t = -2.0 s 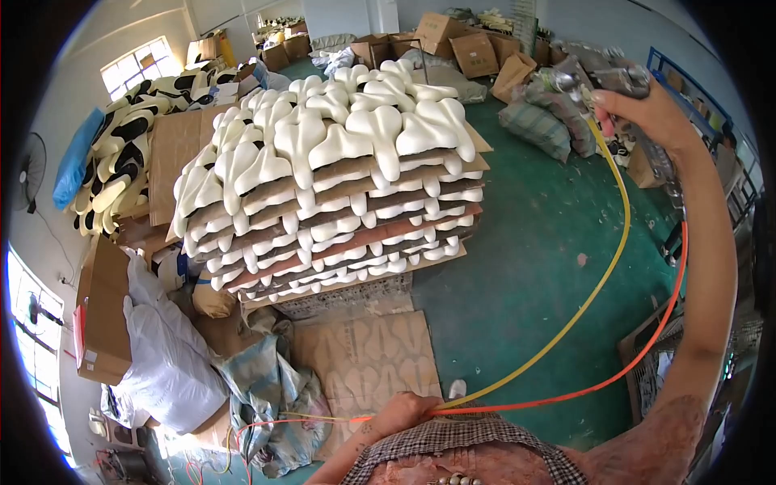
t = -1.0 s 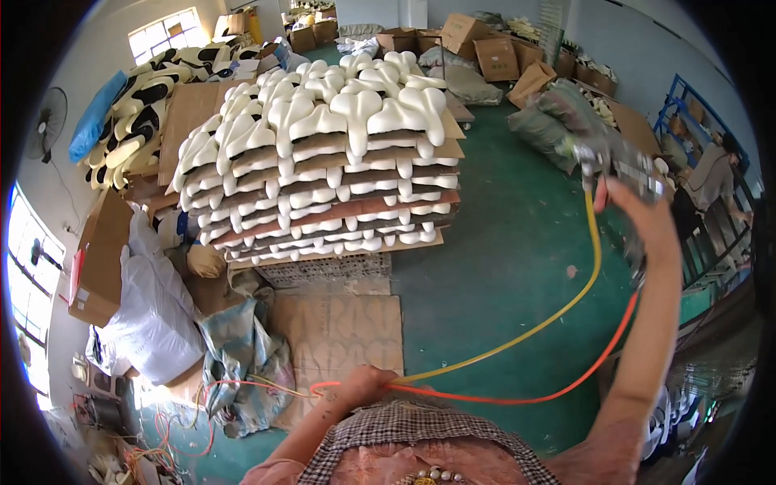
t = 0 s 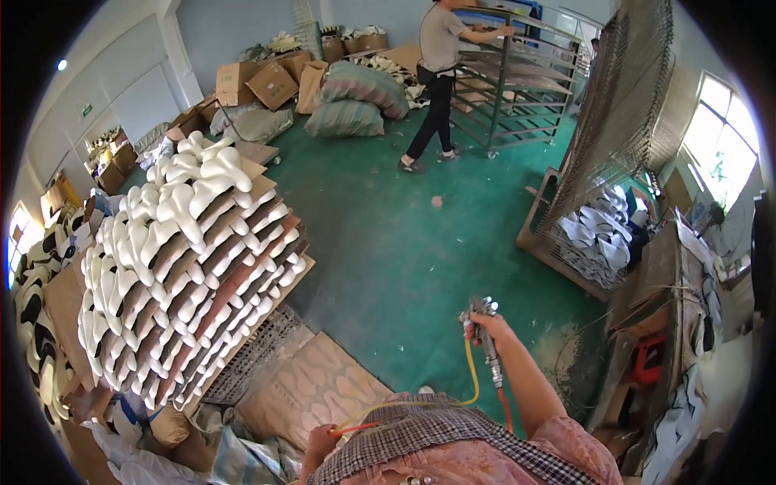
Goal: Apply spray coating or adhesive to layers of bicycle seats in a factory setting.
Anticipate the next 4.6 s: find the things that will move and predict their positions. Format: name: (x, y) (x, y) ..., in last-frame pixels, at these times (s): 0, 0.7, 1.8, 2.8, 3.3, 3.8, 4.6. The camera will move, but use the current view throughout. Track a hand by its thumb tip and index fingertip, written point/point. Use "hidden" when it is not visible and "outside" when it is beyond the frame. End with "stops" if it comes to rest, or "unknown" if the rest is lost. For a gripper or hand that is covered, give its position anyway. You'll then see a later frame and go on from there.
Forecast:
metal spray gun: (483, 325) (447, 368) (470, 345) (487, 344) (478, 358) (487, 357) (489, 350)
yellow and orange hoses: (361, 422) (350, 447) (354, 421) (354, 407) (356, 411) (361, 406) (366, 401)
left hand: (341, 434)/(339, 428) (331, 458)/(330, 452) (330, 433)/(329, 429) (329, 422)/(328, 420) (329, 423)/(329, 420) (333, 419)/(332, 413) (341, 413)/(341, 409)
right hand: (474, 314)/(469, 321) (431, 370)/(435, 367) (457, 349)/(460, 346) (478, 341)/(476, 341) (466, 359)/(467, 356) (477, 356)/(476, 355) (479, 350)/(479, 349)

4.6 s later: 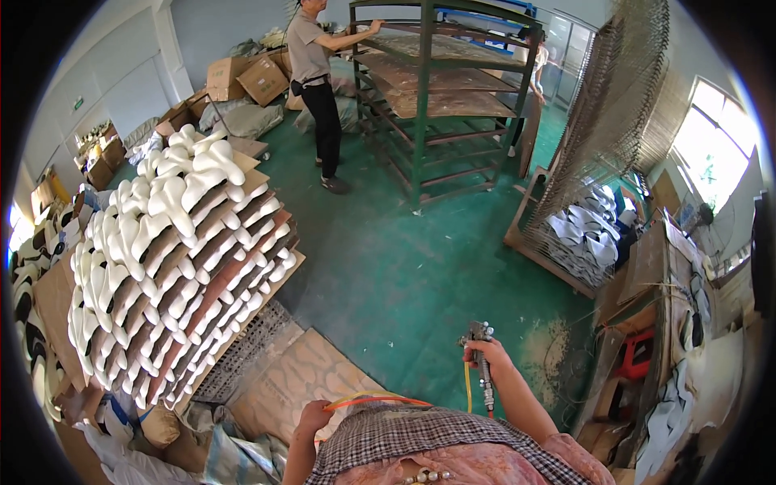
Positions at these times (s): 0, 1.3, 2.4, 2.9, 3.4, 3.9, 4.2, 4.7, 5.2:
metal spray gun: (480, 344) (475, 346) (474, 327) (472, 330) (429, 331) (386, 340) (363, 327) (319, 231) (330, 184)
yellow and orange hoses: (358, 399) (358, 398) (359, 400) (359, 395) (334, 407) (328, 407) (319, 402) (313, 361) (301, 277)
left hand: (333, 412)/(332, 408) (336, 411)/(335, 407) (341, 415)/(340, 415) (340, 411)/(339, 413) (320, 421)/(320, 420) (306, 424)/(304, 420) (299, 421)/(298, 416) (294, 374)/(289, 369) (315, 271)/(328, 255)
right hand: (469, 344)/(469, 343) (467, 345)/(466, 345) (466, 325)/(463, 327) (464, 328)/(462, 328) (422, 332)/(422, 330) (377, 347)/(380, 341) (354, 336)/(360, 329) (310, 244)/(312, 222) (315, 190)/(331, 177)

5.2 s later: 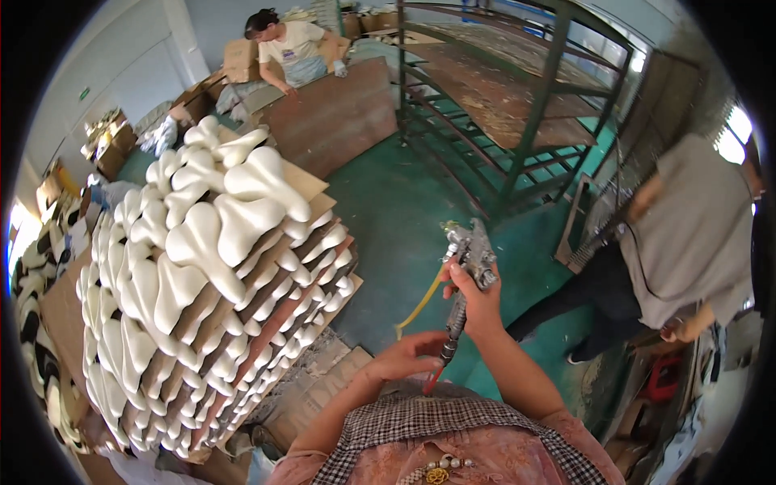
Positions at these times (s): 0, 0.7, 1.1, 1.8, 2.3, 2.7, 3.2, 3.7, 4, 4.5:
metal spray gun: (470, 257) (413, 250) (447, 220) (272, 143) (63, 185) (35, 246) (29, 278) (31, 261) (33, 282) (32, 262)
yellow and orange hoses: (418, 364) (354, 338) (418, 311) (329, 387) (260, 464) (136, 455) (108, 450) (108, 445) stops
left hand: (440, 361)/(450, 335) (401, 336)/(400, 334) (428, 311)/(422, 300) (325, 395)/(334, 380) (256, 469)/(263, 465) (126, 458)/(137, 446) (104, 450)/(113, 445) (104, 446)/(115, 442) stops
right hand: (453, 267)/(465, 241) (393, 265)/(415, 233) (446, 225)/(435, 221) (297, 112)/(253, 124) (54, 170)/(57, 186) unknown

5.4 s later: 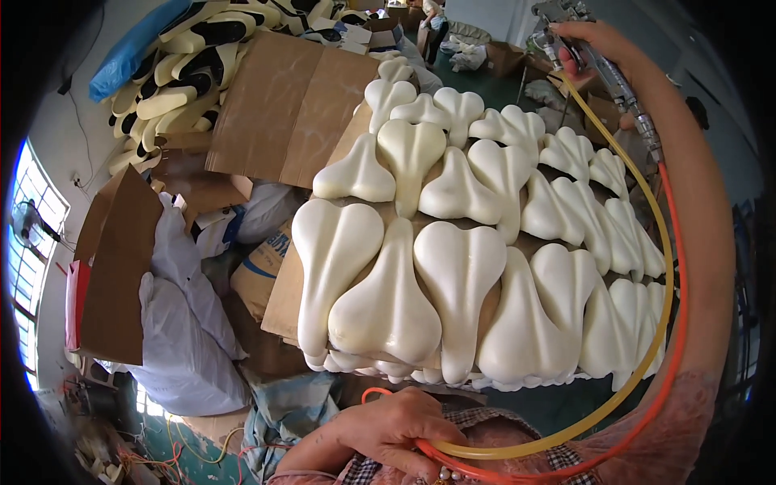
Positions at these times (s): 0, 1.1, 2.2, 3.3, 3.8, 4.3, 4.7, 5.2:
metal spray gun: (582, 46) (639, 83) (675, 141) (658, 116) (662, 125) (694, 163) (684, 161) (706, 187)
yellow and orange hoses: (467, 458) (525, 463) (565, 460) (589, 435) (591, 440) (605, 437) (608, 441) (625, 448)
left hand: (437, 473)/(458, 447) (503, 481)/(521, 451) (554, 471)/(557, 453) (578, 451)/(580, 429) (580, 452)/(582, 434) (593, 450)/(594, 432) (599, 453)/(599, 436) (622, 457)/(621, 445)
right hand: (542, 21)/(553, 42) (619, 56)/(621, 78) (670, 127)/(667, 145) (639, 84)/(637, 99) (651, 103)/(648, 118) (683, 140)/(679, 156) (668, 134)/(666, 150) (707, 170)/(702, 181)

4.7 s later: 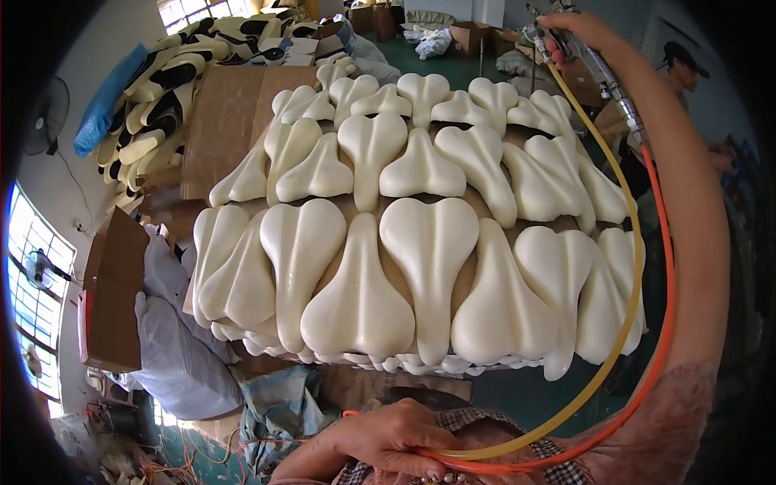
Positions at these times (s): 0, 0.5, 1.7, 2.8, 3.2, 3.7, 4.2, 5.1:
metal spray gun: (575, 44) (623, 64) (635, 84) (652, 93) (644, 92) hidden hidden (680, 127)
yellow and orange hoses: (467, 461) (511, 478) (653, 399) (694, 336) (690, 332) (691, 323) (690, 328) (657, 417)
left hand: (435, 474)/(459, 449) outside/(511, 470) (651, 414)/(646, 396) (698, 346)/(685, 336) (694, 342)/(683, 331) (696, 331)/(684, 323) (694, 337)/(682, 330) (652, 432)/(646, 415)
right hand: (531, 19)/(542, 41) (610, 38)/(614, 59) (627, 69)/(629, 84) (635, 75)/(631, 86) (633, 79)/(631, 89) unknown

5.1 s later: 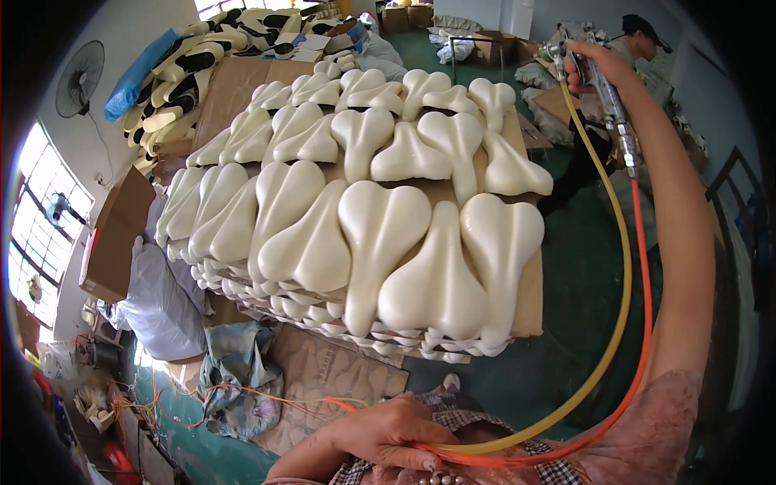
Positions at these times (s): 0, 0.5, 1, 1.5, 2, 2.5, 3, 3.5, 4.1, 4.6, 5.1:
metal spray gun: (588, 68) (615, 128) (545, 447) (504, 431) (489, 417) (493, 421) (491, 413) (500, 428) outside outside outside
yellow and orange hoses: (467, 455) (393, 452) (422, 401) (415, 412) (406, 396) (407, 393) (403, 391) (430, 415) (508, 477) outside outside
board of white foam bicycle seats: (352, 160) (352, 160) (352, 160) (369, 151) (378, 139) (378, 136) (381, 134) (465, 92) (644, 78) (717, 124) (735, 147)
left hand: (433, 468)/(457, 443) (370, 440)/(390, 434) (248, 267)/(256, 261) (247, 243)/(262, 234) (230, 225)/(238, 220) (235, 224)/(244, 218) (237, 229)/(248, 224) (257, 226)/(273, 219) (718, 259)/(718, 236) unknown
right hand: (565, 47)/(566, 62) (630, 113)/(604, 132) (540, 446)/(536, 441) (488, 428)/(500, 417) (474, 411)/(482, 405) (476, 417)/(484, 413) (474, 410)/(481, 406) (486, 425)/(495, 417) (551, 481)/(548, 481) outside outside

